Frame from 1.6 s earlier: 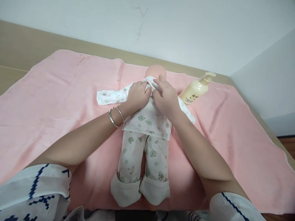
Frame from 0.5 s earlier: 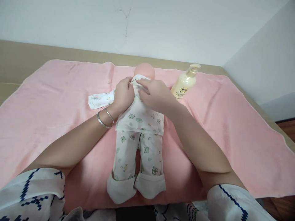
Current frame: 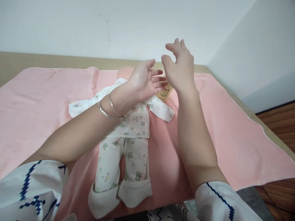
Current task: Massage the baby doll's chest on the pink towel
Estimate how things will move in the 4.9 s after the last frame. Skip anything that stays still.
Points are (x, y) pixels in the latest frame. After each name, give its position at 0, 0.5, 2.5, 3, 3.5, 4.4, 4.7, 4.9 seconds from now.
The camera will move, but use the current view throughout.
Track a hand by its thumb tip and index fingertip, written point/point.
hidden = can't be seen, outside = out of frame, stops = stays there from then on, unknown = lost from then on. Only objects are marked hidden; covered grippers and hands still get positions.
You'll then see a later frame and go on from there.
right hand: (163, 57)/(159, 47) (160, 57)/(156, 69) unknown

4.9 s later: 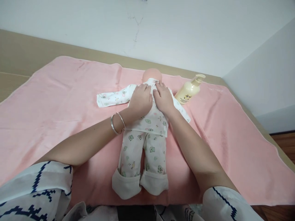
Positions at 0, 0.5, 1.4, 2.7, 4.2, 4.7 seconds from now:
left hand: (148, 92)/(151, 89) (146, 88)/(146, 92) (147, 88)/(146, 86) (147, 91)/(148, 96) (147, 89)/(148, 88) (148, 91)/(149, 94)
right hand: (155, 89)/(155, 82) (152, 91)/(153, 92) (151, 90)/(153, 86) (152, 89)/(154, 86) (151, 88)/(153, 93) (156, 87)/(154, 92)

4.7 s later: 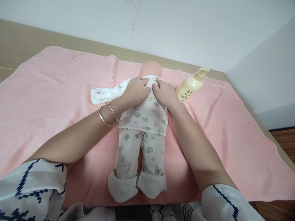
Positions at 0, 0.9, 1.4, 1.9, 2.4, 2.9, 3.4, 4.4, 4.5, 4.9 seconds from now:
left hand: (146, 87)/(148, 89) (144, 84)/(146, 85) (144, 84)/(146, 81) (144, 85)/(147, 80) (143, 84)/(146, 86) (141, 83)/(144, 88) (145, 85)/(147, 89) (142, 84)/(144, 81) (142, 84)/(144, 84) (142, 84)/(144, 84)
right hand: (155, 82)/(153, 87) (151, 84)/(151, 90) (152, 81)/(153, 82) (152, 81)/(152, 84) (151, 85)/(149, 87) (149, 84)/(149, 88) (148, 82)/(153, 85) (150, 83)/(149, 80) (152, 83)/(151, 74) (151, 84)/(147, 74)

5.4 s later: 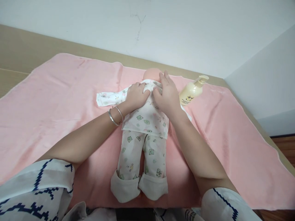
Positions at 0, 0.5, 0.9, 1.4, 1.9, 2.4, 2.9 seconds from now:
left hand: (145, 89)/(146, 88) (145, 89)/(147, 85) (145, 85)/(147, 84) (177, 66)/(177, 74) (189, 53)/(195, 74) (158, 51)/(170, 67) (98, 25)/outside
right hand: (156, 88)/(154, 74) (157, 89)/(155, 72) (153, 90)/(148, 81) (203, 65)/(210, 49) (202, 65)/(190, 73) (193, 76)/(186, 78) (197, 74)/(189, 77)

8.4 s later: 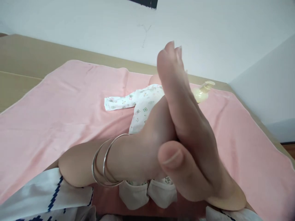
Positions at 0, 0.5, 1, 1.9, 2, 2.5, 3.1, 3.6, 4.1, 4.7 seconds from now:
baby doll in white patterned pajamas: (143, 120) (143, 120) (152, 127) (148, 129) (148, 130) (149, 129) (150, 129) stops

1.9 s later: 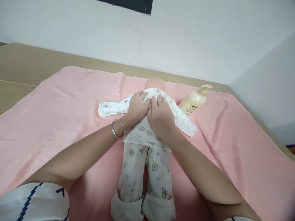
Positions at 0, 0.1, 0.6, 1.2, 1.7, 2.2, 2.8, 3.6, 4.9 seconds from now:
left hand: (147, 98)/(149, 94) (147, 98)/(150, 95) (147, 98)/(149, 95) (149, 105)/(151, 106) (149, 100)/(149, 99) (149, 100)/(150, 103) (149, 99)/(150, 94) (149, 99)/(148, 93) (150, 98)/(149, 96)
right hand: (150, 107)/(151, 96) (148, 110)/(147, 98) (150, 108)/(156, 97) (154, 101)/(159, 92) (154, 103)/(155, 97) (155, 104)/(156, 103) (155, 100)/(156, 93) (155, 103)/(153, 104) (155, 100)/(156, 92)

